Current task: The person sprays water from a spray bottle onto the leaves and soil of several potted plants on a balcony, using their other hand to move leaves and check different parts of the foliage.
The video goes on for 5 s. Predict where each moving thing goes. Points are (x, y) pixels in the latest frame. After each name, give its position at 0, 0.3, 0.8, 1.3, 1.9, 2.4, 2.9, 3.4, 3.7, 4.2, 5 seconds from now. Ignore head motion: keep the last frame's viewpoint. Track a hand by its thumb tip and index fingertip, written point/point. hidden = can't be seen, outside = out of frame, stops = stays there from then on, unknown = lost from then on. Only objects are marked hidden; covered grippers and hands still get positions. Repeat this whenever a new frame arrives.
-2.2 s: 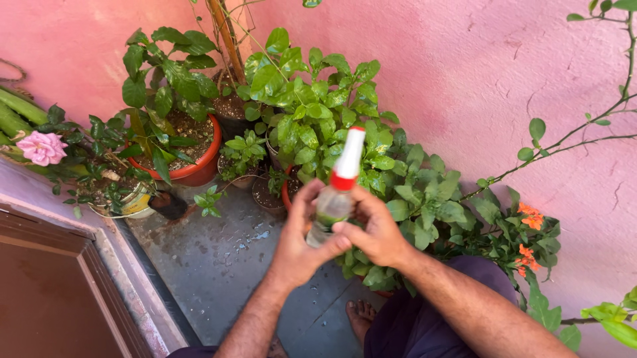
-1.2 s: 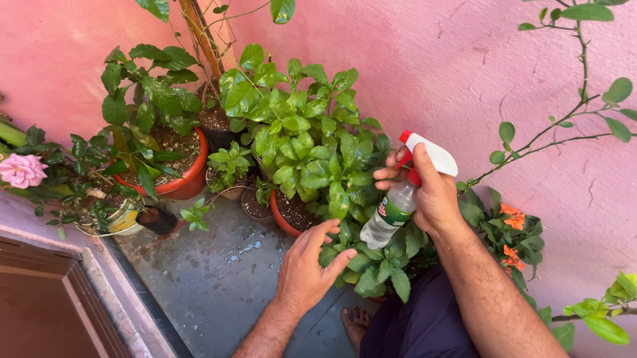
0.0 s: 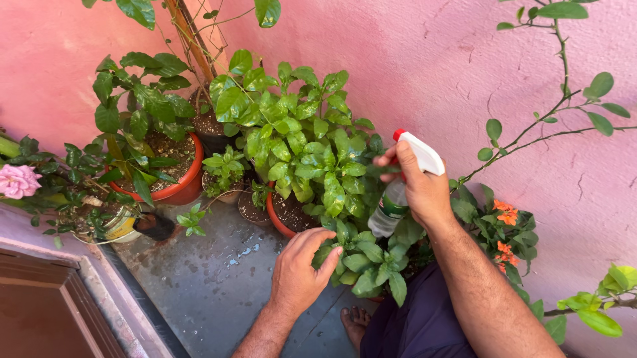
clear spray bottle with white and red trigger head: (401, 187) (401, 183) (388, 193) (391, 190) (402, 184) (407, 174) (407, 178) (399, 192) stops
left hand: (338, 250)/(330, 234) (332, 244)/(325, 222) (246, 110)/(248, 113) (247, 144)/(250, 137) (232, 152)/(238, 151) (342, 139)/(344, 126) (329, 160)/(332, 120) (312, 176)/(310, 135) (315, 178)/(308, 137) (318, 161)/(305, 127) (319, 146)/(302, 121)
right hand: (406, 143)/(391, 155) (404, 141)/(397, 167) (376, 168)/(371, 189) (385, 162)/(377, 181) (396, 147)/(390, 170) (396, 150)/(410, 121) (395, 151)/(399, 130) (385, 157)/(381, 146) (383, 160)/(376, 176) (409, 147)/(383, 164) (408, 147)/(391, 175)

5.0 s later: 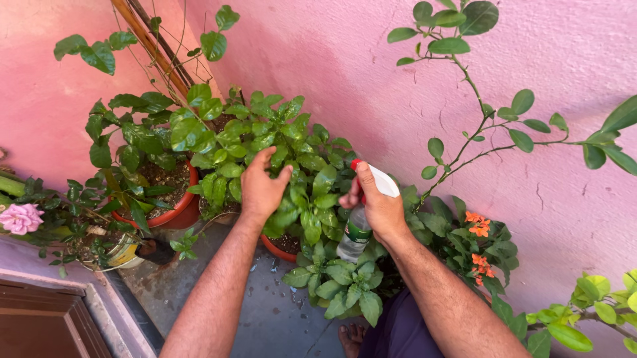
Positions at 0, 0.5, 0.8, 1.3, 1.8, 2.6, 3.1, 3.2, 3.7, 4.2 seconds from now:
left hand: (291, 169)/(273, 146) (279, 147)/(275, 141) (272, 142)/(274, 142) (276, 147)/(279, 145) (276, 158)/(275, 139) (253, 140)/(261, 140) (270, 146)/(269, 142) (269, 147)/(268, 141) (274, 146)/(267, 138) (323, 141)/(317, 117)
right hand: (365, 166)/(356, 193) (356, 167)/(351, 200) (354, 170)/(349, 197) (346, 175)/(343, 195) (340, 180)/(344, 205) (338, 185)/(338, 201) (342, 179)/(343, 206) (346, 178)/(346, 204) (340, 182)/(351, 158) (333, 191)/(351, 162)

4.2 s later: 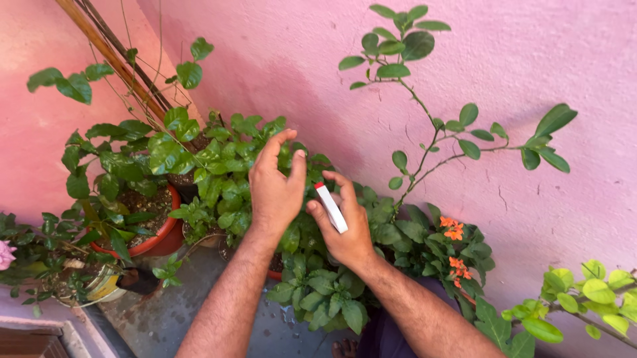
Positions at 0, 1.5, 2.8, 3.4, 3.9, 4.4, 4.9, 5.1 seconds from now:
clear spray bottle with white and red trigger head: (331, 217) (224, 312) (246, 294) (255, 296) (252, 298) (258, 303) stops
left hand: (299, 156)/(292, 134) (246, 285)/(251, 297) (259, 272)/(266, 295) (273, 276)/(278, 292) (270, 275)/(273, 296) (283, 286)/(281, 302) (284, 286)/(277, 300) (284, 293)/(281, 305)
right hand: (311, 203)/(327, 174) (287, 240)/(290, 237) outside outside (307, 289)/(309, 291) (356, 256)/(366, 218) (353, 242)/(360, 200) (356, 246)/(362, 206)

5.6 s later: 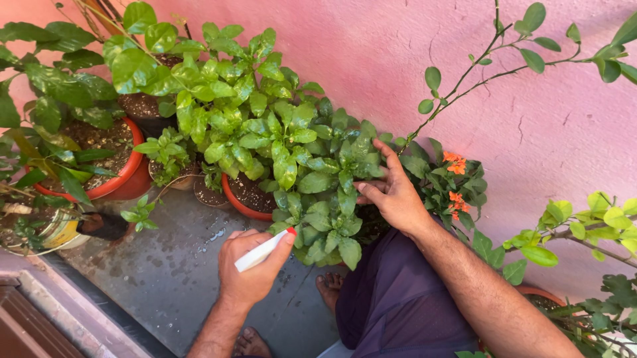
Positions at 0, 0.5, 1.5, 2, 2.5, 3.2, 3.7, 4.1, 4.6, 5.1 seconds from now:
clear spray bottle with white and red trigger head: (263, 255) (270, 256) (260, 246) (256, 243) (259, 239) (268, 221) (273, 200) (275, 188) (282, 193) (271, 203)
left hand: (292, 238)/(279, 251) (301, 241)/(288, 252) (286, 224)/(286, 245) (283, 223)/(280, 244) (283, 216)/(281, 227) (288, 197)/(289, 221) (294, 179)/(298, 199) (297, 168)/(294, 193) (304, 174)/(301, 193) (294, 184)/(289, 197)
right hand: (363, 186)/(376, 141) (355, 201)/(371, 155) (333, 199)/(341, 142) (307, 243)/(311, 184) (298, 266)/(285, 206) (328, 192)/(341, 161) (324, 166)/(327, 149) (323, 159)/(324, 159) (338, 157)/(334, 163) (345, 151)/(344, 162)

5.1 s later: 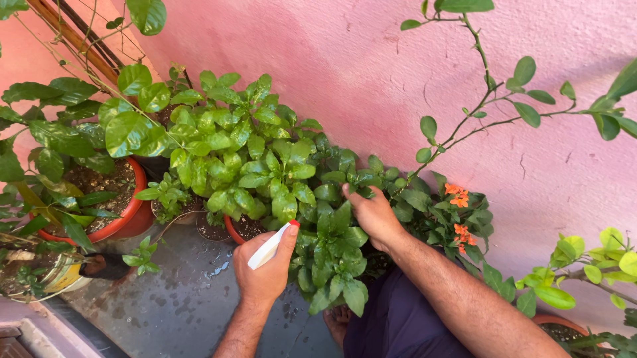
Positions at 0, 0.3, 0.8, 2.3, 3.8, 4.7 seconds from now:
clear spray bottle with white and red trigger head: (271, 249) (268, 252) (233, 292) (247, 307) (344, 342) (339, 330)
left hand: (293, 228)/(288, 241) (292, 231)/(288, 249) (254, 271)/(258, 283) (267, 284)/(269, 303) (302, 276)/(297, 251) (263, 256)/(260, 236)
right hand: (344, 187)/(343, 196) (350, 182)/(369, 184) (343, 188)/(370, 185) (327, 260)/(319, 219) (330, 320)/(330, 324) (320, 312)/(324, 322)

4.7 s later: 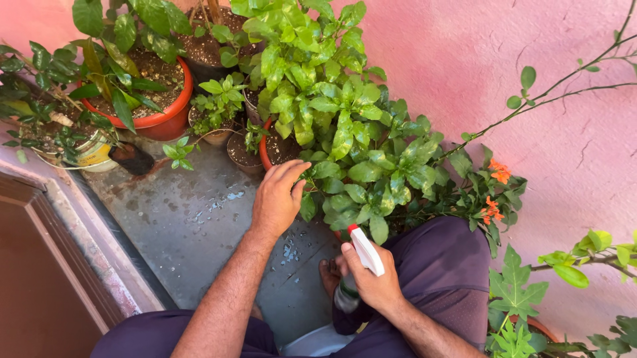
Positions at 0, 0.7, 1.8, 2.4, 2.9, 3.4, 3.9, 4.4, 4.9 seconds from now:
clear spray bottle with white and red trigger head: (358, 268) (360, 266) (382, 255) (398, 232) (370, 226) (350, 222) (350, 220) (345, 218) (393, 202)
left hand: (304, 182)/(307, 162) (306, 186)/(306, 160) (300, 188)/(292, 163) (372, 257)/(362, 218) (363, 248)/(357, 212) (352, 237)/(329, 200) (354, 238)/(320, 190) (356, 238)/(335, 220) (360, 217)/(345, 201)
right hand: (346, 247)/(344, 259) (344, 246)/(348, 227) (387, 223)/(372, 236) (397, 204)/(385, 214) (355, 238)/(360, 197) (343, 236)/(347, 195) (343, 236)/(343, 197) (343, 230)/(342, 199) (375, 184)/(371, 191)

